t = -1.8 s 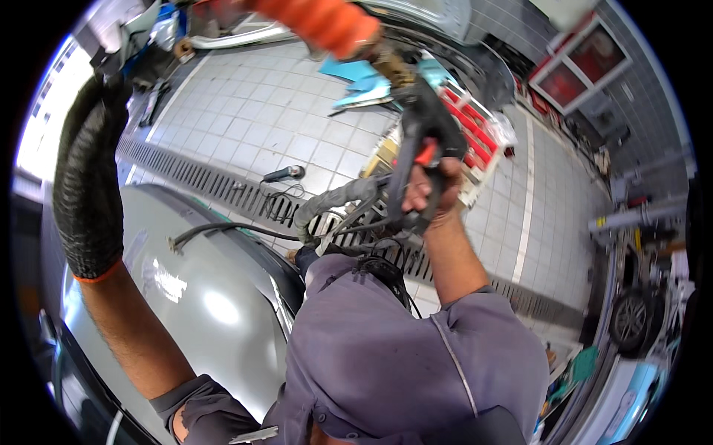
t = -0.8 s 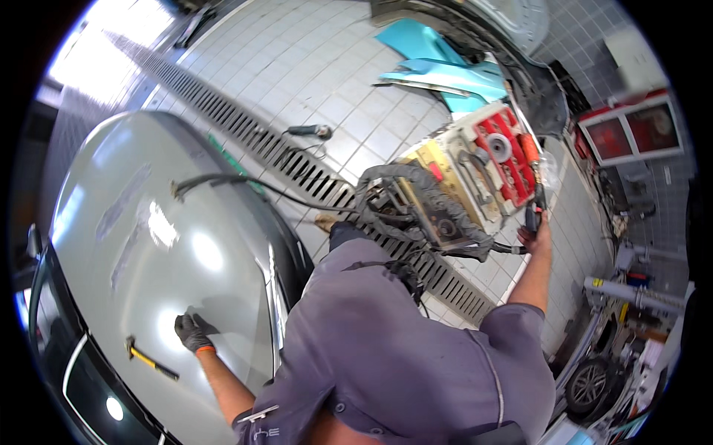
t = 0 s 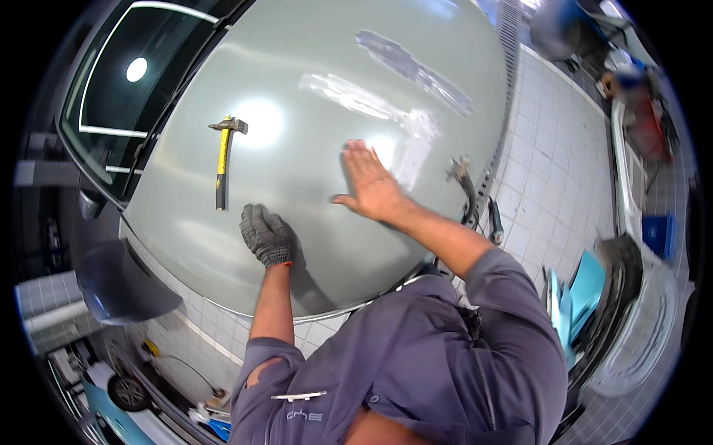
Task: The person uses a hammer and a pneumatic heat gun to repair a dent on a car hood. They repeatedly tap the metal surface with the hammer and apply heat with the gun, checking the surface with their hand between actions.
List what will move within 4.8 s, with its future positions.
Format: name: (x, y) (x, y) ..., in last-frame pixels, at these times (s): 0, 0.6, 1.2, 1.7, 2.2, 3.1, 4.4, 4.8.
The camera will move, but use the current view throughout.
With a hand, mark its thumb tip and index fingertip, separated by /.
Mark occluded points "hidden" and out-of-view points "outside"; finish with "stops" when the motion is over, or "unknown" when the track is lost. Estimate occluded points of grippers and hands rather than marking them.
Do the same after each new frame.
yellow-handled hammer: (224, 159) (224, 159) (224, 159) (224, 159) (224, 159) (223, 158) (254, 182) (258, 196)
left hand: (273, 217)/(259, 207) (269, 224)/(259, 215) (265, 216)/(256, 206) (267, 213)/(258, 206) (267, 213)/(256, 209) (255, 203)/(241, 197) (281, 201)/(271, 210) (286, 212)/(276, 222)
right hand: (342, 195)/(359, 147) (293, 120)/(322, 83) (277, 154)/(295, 110) (314, 157)/(320, 113) (334, 148)/(367, 111) (321, 145)/(354, 111) (281, 137)/(283, 98) (370, 184)/(358, 138)

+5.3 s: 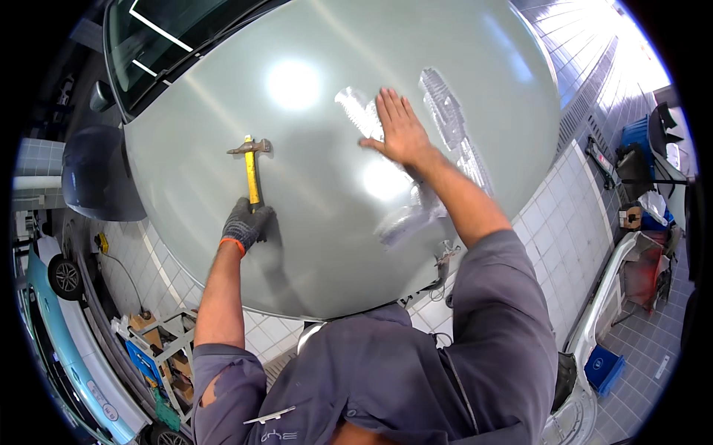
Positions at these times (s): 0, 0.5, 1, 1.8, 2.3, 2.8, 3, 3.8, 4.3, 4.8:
yellow-handled hammer: (252, 180) (254, 184) (256, 174) (414, 195) (410, 183) (408, 180) (409, 180) (397, 168) (400, 171) (392, 160)
left hand: (269, 207)/(259, 210) (272, 211)/(259, 214) (272, 203)/(261, 203) (377, 174)/(392, 149) (378, 171)/(391, 146) (373, 168)/(385, 137) (375, 162)/(379, 121) (381, 161)/(385, 123) (374, 159)/(381, 127) (373, 161)/(374, 120)
right hand: (363, 140)/(383, 94) (357, 211)/(399, 179) (356, 187)/(404, 175) (404, 202)/(410, 205) (407, 200)/(412, 191) (408, 206)/(407, 205) (406, 206)/(406, 202) (401, 192)/(402, 180) (398, 197)/(405, 185) (391, 182)/(396, 167)

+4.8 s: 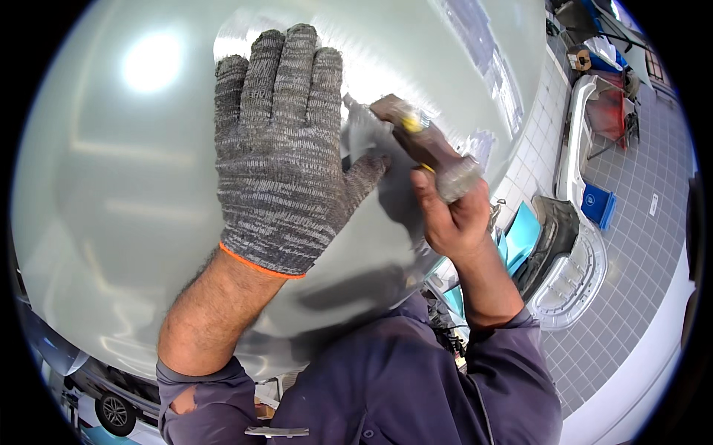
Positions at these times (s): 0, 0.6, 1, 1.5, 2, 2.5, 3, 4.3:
yellow-handled hammer: (431, 156) (443, 147) (412, 126) (413, 121) (176, 318) (157, 316) (136, 295) (142, 317)
left hand: (364, 149)/(336, 64) (377, 153)/(330, 61) (365, 141)/(326, 54) (363, 127)/(324, 42) (253, 285)/(224, 241) (183, 293)/(170, 279) (158, 268)/(142, 263) (472, 390)/(470, 385)
right hand: (419, 179)/(416, 146) (426, 183)/(422, 165) (400, 157)/(400, 138) (410, 160)/(407, 104) (199, 275)/(181, 166) (254, 152)/(328, 60) (316, 194)/(398, 136) (416, 402)/(421, 398)

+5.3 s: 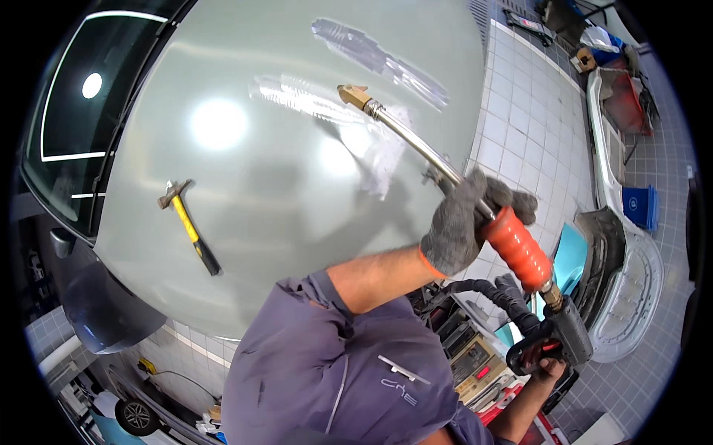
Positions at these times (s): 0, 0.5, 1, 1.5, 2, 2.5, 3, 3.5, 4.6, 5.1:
dent puller gun with orange slide weight: (516, 247) (476, 205) (487, 200) (465, 167) (426, 156) (384, 174) (440, 148) (402, 162) (465, 155) (446, 136)
left hand: (473, 161)/(505, 199) (407, 118)/(408, 153) (386, 102)/(393, 136) (388, 101)/(404, 120) (352, 95)/(360, 113) (312, 111)/(328, 134) (372, 113)/(380, 103) (322, 93)/(334, 111) (397, 121)/(402, 115) (403, 95)/(414, 95)
right hand: (547, 358)/(548, 329) (546, 317)/(543, 293) (555, 334)/(554, 316) (559, 302)/(554, 277) (523, 283)/(509, 266) (483, 314)/(487, 295) (543, 275)/(533, 251) (521, 313)/(524, 284) (573, 288)/(563, 263) (585, 285)/(574, 257)

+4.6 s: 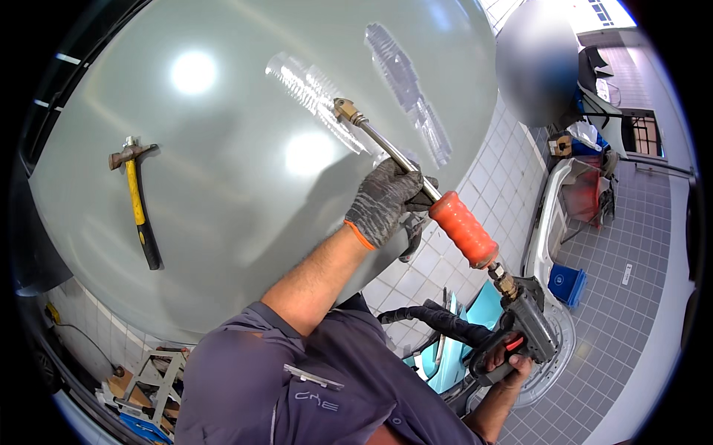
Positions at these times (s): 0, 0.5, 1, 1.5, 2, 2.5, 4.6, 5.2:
dent puller gun with orange slide weight: (462, 229) (457, 208) (491, 260) (475, 242) (480, 241) (447, 263) (466, 255) (474, 270)
left hand: (416, 173)/(420, 167) (438, 154)/(444, 156) (488, 208)/(490, 206) (463, 190)/(469, 184) (464, 190)/(468, 188) (426, 195)/(448, 209) (411, 166)/(431, 195) (426, 182)/(441, 207)
right hand: (514, 358)/(508, 336) (527, 360)/(521, 336) (517, 368)/(510, 347) (515, 354)/(509, 332) (523, 354)/(515, 334) (485, 365)/(495, 353) (510, 353)/(495, 346) (494, 374)/(498, 350)

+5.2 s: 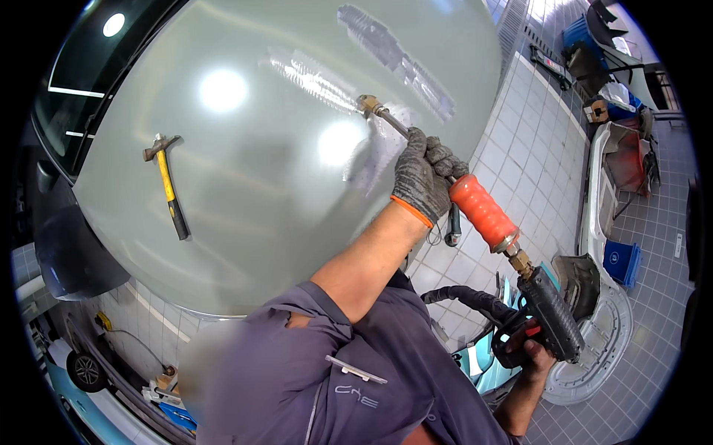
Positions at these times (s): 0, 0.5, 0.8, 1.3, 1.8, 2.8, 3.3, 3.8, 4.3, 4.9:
dent puller gun with orange slide weight: (483, 211) (481, 201) (483, 207) (477, 207) (495, 214) (491, 212) (483, 214) (478, 221) (466, 202) (469, 221)
left hand: (414, 128)/(432, 147) (429, 123)/(442, 143) (440, 132)/(456, 147) (398, 124)/(426, 145) (421, 127)/(438, 151) (456, 143)/(468, 155) (409, 132)/(432, 154) (407, 138)/(424, 153) (443, 146)/(451, 156) (393, 136)/(419, 155)
right hand: (526, 345)/(532, 316) (538, 336)/(539, 307) (537, 334)/(534, 310) (538, 331)/(524, 319) (543, 343)/(541, 319) (547, 333)/(541, 311) (537, 330)/(528, 316) (526, 355)/(530, 329) (535, 356)/(535, 330) (535, 346)/(519, 335)

